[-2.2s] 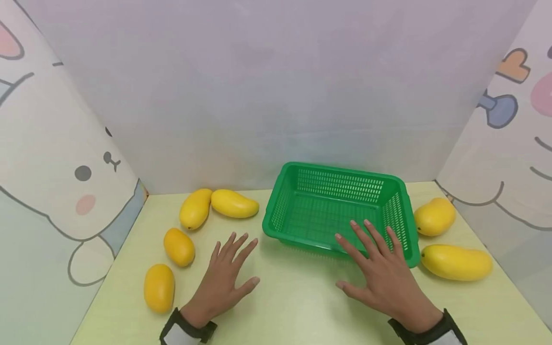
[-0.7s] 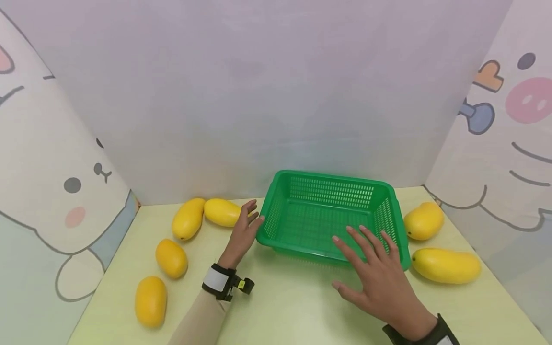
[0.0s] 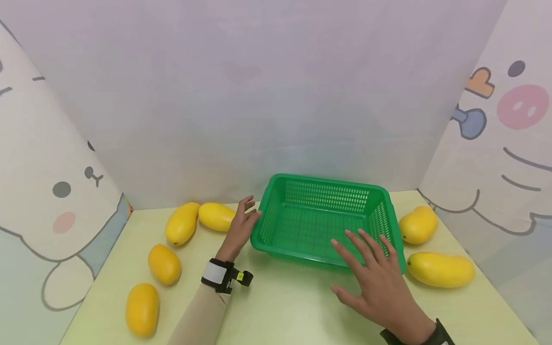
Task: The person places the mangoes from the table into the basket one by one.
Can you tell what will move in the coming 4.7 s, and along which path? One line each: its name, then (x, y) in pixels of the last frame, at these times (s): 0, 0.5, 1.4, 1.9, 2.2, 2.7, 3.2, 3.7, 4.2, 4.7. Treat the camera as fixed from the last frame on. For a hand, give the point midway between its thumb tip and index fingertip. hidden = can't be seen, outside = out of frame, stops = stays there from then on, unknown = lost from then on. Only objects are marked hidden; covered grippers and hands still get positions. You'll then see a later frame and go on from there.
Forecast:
left hand: (261, 203) (264, 206) (263, 215) (260, 220) (260, 223) stops
right hand: (336, 262) (337, 261) (337, 262) (335, 262) (337, 261) (342, 257) (347, 252) (379, 236) (426, 224) (432, 226)

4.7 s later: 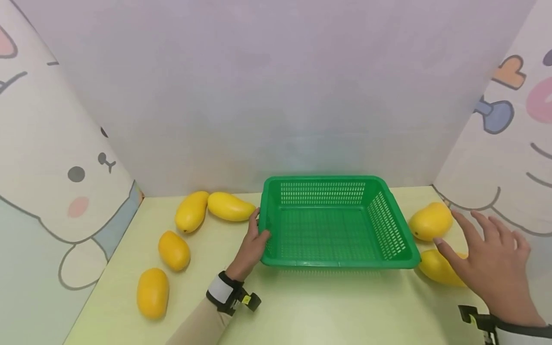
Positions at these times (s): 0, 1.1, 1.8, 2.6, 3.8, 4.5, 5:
long yellow mango: (454, 268) (454, 268) (452, 265) (451, 260) (446, 258) (449, 256) (454, 249)
right hand: (447, 226) (432, 256) (429, 261) (426, 257) (425, 254) (430, 251) (438, 244)

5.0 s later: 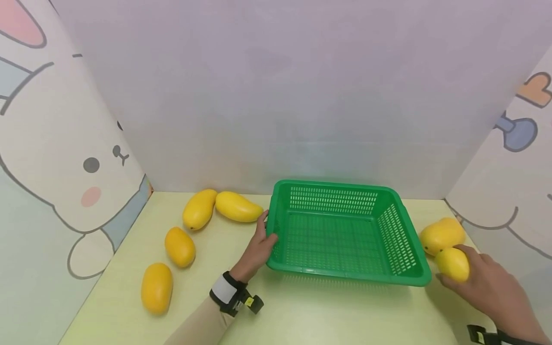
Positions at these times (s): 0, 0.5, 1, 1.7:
long yellow mango: (470, 271) (474, 260) (459, 255) (445, 250)
right hand: (450, 262) (454, 249) (438, 246) (424, 242)

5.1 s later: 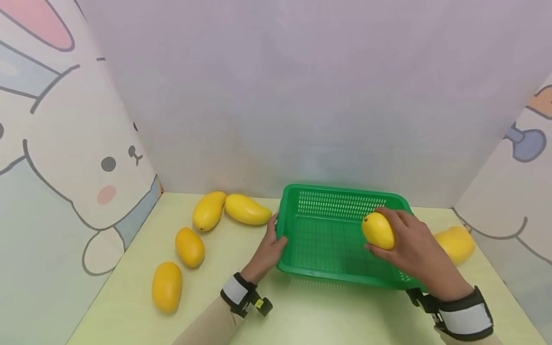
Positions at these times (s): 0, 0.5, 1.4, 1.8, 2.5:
long yellow mango: (394, 237) (391, 228) (372, 218) (363, 215) (344, 217)
right hand: (374, 229) (371, 222) (353, 213) (345, 211) (328, 215)

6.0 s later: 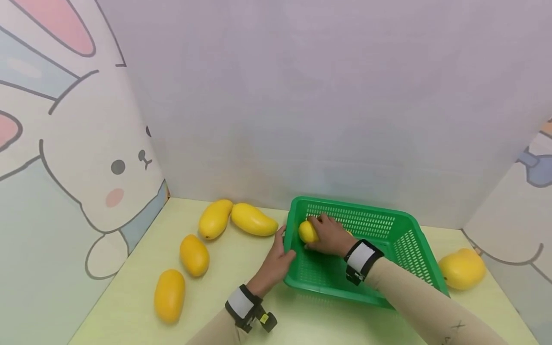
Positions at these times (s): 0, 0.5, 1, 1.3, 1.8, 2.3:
right hand: (310, 232) (310, 232) (311, 231) (312, 229) (313, 227) (316, 222)

